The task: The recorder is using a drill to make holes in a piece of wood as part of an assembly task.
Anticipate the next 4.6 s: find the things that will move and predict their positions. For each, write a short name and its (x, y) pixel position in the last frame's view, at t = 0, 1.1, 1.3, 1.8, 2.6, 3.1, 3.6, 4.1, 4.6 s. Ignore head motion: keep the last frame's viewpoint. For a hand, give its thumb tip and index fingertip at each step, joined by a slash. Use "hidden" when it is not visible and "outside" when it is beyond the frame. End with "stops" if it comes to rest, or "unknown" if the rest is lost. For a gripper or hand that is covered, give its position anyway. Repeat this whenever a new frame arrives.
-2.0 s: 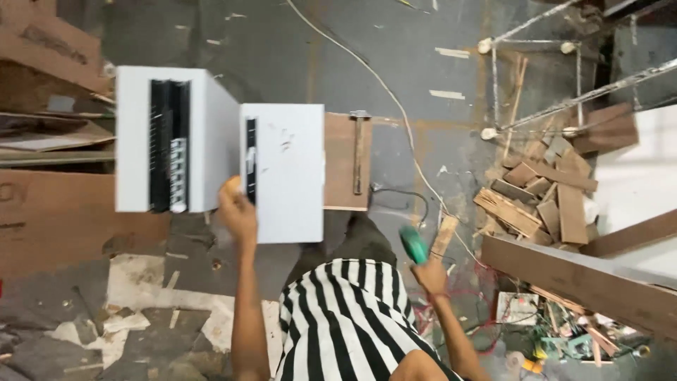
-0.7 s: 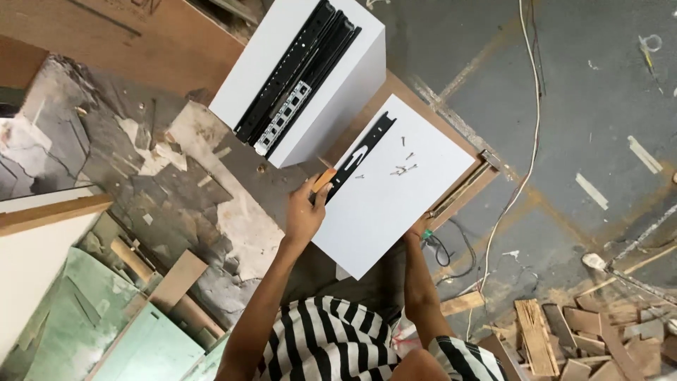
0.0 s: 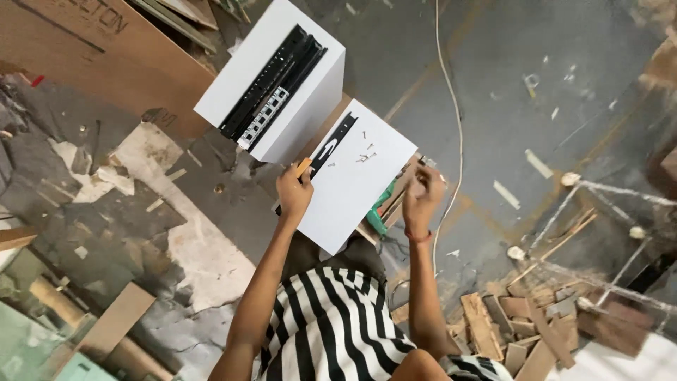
small orange wooden block: (303, 166) (284, 170) (286, 168) (291, 168) (285, 171) (280, 173) (283, 170) (278, 173) (285, 168)
black drawer slide rail: (320, 158) (320, 132) (319, 134) (324, 135) (317, 137) (314, 138) (319, 133) stops
left hand: (309, 168)/(303, 166) (293, 182)/(277, 173) (294, 181)/(278, 172) (297, 182)/(282, 173) (291, 184)/(278, 175) (287, 185)/(276, 178) (288, 184)/(280, 178) (288, 180)/(276, 173) (296, 178)/(281, 167)
right hand: (412, 176)/(417, 169) (294, 165)/(282, 161) (295, 164)/(284, 162) (302, 163)/(292, 163) (301, 163)/(286, 163) (302, 176)/(283, 164) (301, 177)/(287, 160) (291, 171)/(276, 168) (299, 167)/(282, 165)

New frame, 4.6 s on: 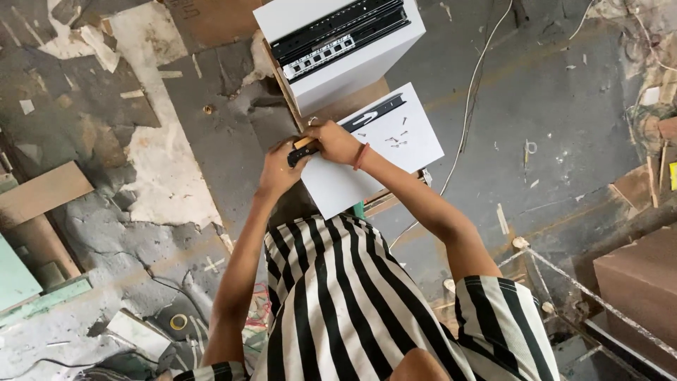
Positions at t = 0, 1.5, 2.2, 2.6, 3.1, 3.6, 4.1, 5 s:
small orange wooden block: (303, 142) (328, 131) (345, 127) (347, 123) (352, 121) (361, 121) (365, 117) (368, 114)
black drawer slide rail: (348, 126) (331, 140) (337, 141) (339, 137) (342, 136) (351, 137) (335, 142) (328, 146)
left hand: (308, 157)/(299, 139) (329, 148)/(319, 136) (346, 145)/(336, 132) (350, 142)/(340, 131) (353, 139)/(343, 130) (363, 138)/(353, 130) (366, 133)/(357, 126) (368, 132)/(358, 125)
right hand: (316, 148)/(301, 138) (341, 136)/(333, 131) (356, 132)/(351, 126) (363, 129)/(357, 123) (366, 124)/(359, 121) (374, 124)/(366, 120) (379, 119)/(371, 116) (382, 117)/(373, 113)

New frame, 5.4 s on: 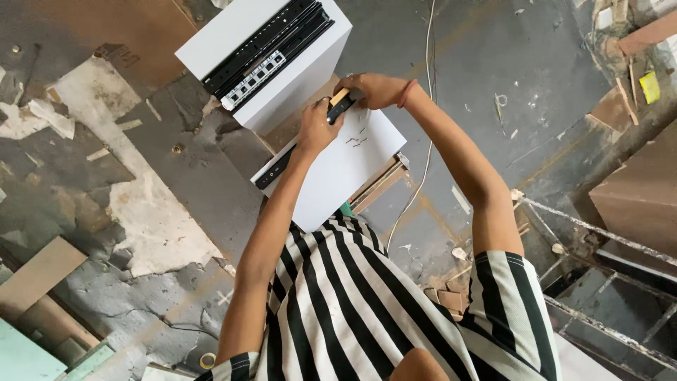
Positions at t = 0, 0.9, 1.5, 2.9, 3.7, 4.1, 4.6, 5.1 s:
small orange wooden block: (338, 96) (340, 94) (341, 96) (339, 101) (337, 104) (339, 89) (327, 85) (326, 102)
black drawer slide rail: (311, 135) (309, 134) (309, 137) (302, 142) (306, 146) (304, 135) (298, 133) (298, 142)
left hand: (343, 114)/(332, 110) (344, 112)/(333, 107) (345, 114)/(333, 109) (343, 121)/(333, 113) (340, 125)/(320, 111) (333, 107)/(313, 91) (328, 105)/(304, 90) (326, 121)/(309, 114)
right hand: (359, 105)/(337, 91) (350, 112)/(336, 87) (352, 112)/(340, 92) (347, 119)/(337, 102) (356, 122)/(347, 103) (360, 109)/(351, 90) (355, 99)/(342, 81) (349, 107)/(335, 91)

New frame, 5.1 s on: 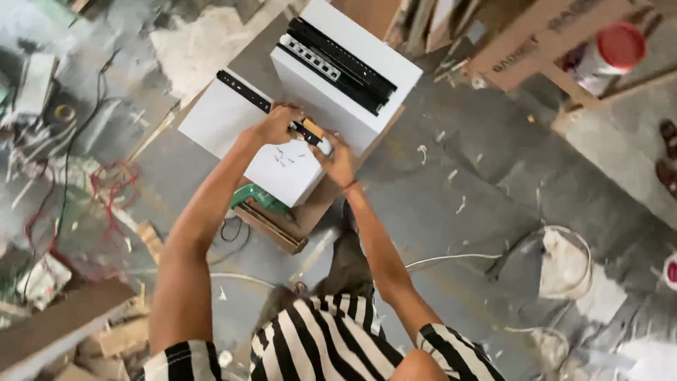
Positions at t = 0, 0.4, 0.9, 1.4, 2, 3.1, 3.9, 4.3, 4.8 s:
small orange wooden block: (313, 128) (308, 138) stops
black drawer slide rail: (270, 108) (270, 117) (268, 120) (267, 124) (266, 123) stops
left hand: (301, 136)/(302, 120) (297, 151)/(308, 136) (297, 155)/(310, 136) (299, 154)/(303, 140) stops
right hand: (310, 143)/(321, 129) (310, 153)/(314, 136) (307, 157)/(313, 139) (306, 161)/(310, 144) (306, 159)/(309, 145) (306, 158)/(310, 142) stops

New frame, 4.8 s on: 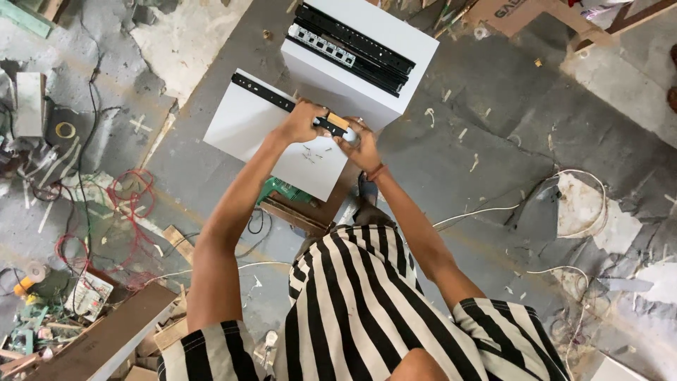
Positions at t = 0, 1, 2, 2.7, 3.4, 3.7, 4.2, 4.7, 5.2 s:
small orange wooden block: (337, 121) (334, 122) (337, 123) (332, 119) (334, 119) (334, 120) (332, 120) (331, 118) (307, 127)
thin metal punch: hidden hidden (363, 125) (344, 122) (345, 120) (344, 121) (342, 122) (335, 121) (325, 119)
right hand: (334, 139)/(338, 121) (359, 97)/(354, 86) (349, 130)/(350, 125) (334, 125)/(338, 123) (334, 123)/(338, 121) (334, 124)/(337, 122) (333, 126)/(335, 122) (327, 126)/(328, 121) (328, 128)/(327, 121)

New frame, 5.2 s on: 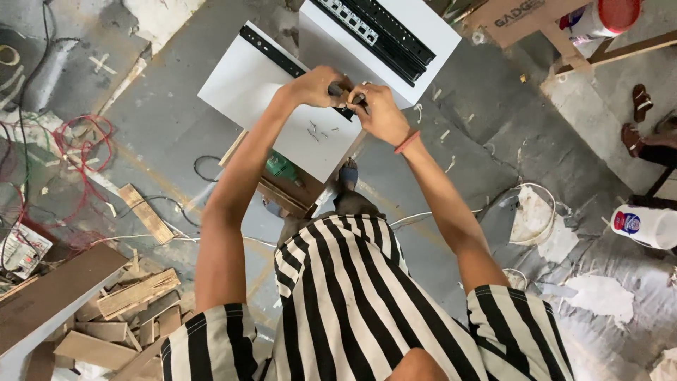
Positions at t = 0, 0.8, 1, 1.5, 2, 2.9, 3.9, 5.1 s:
small orange wooden block: (319, 104) (273, 113) stops
thin metal punch: (349, 97) (359, 102) (361, 99) (357, 107) (367, 110) (357, 111) (358, 106) (350, 114)
hammer: (285, 196) (285, 196) (285, 196) (285, 196) (285, 196) (261, 190) (317, 226) (409, 217)
left hand: (340, 107)/(350, 90) (263, 113)/(256, 93) (311, 104)/(302, 85) (351, 107)/(355, 94) (357, 109)/(368, 97) (348, 115)/(363, 103) (358, 104)/(364, 97) (347, 112)/(356, 104)
right hand: (350, 108)/(351, 100) (351, 108)/(353, 105) (353, 107)/(354, 102) (357, 112)/(346, 101) (355, 112)/(351, 101) (290, 218)/(290, 205) (330, 248)/(334, 246) (407, 214)/(402, 213)

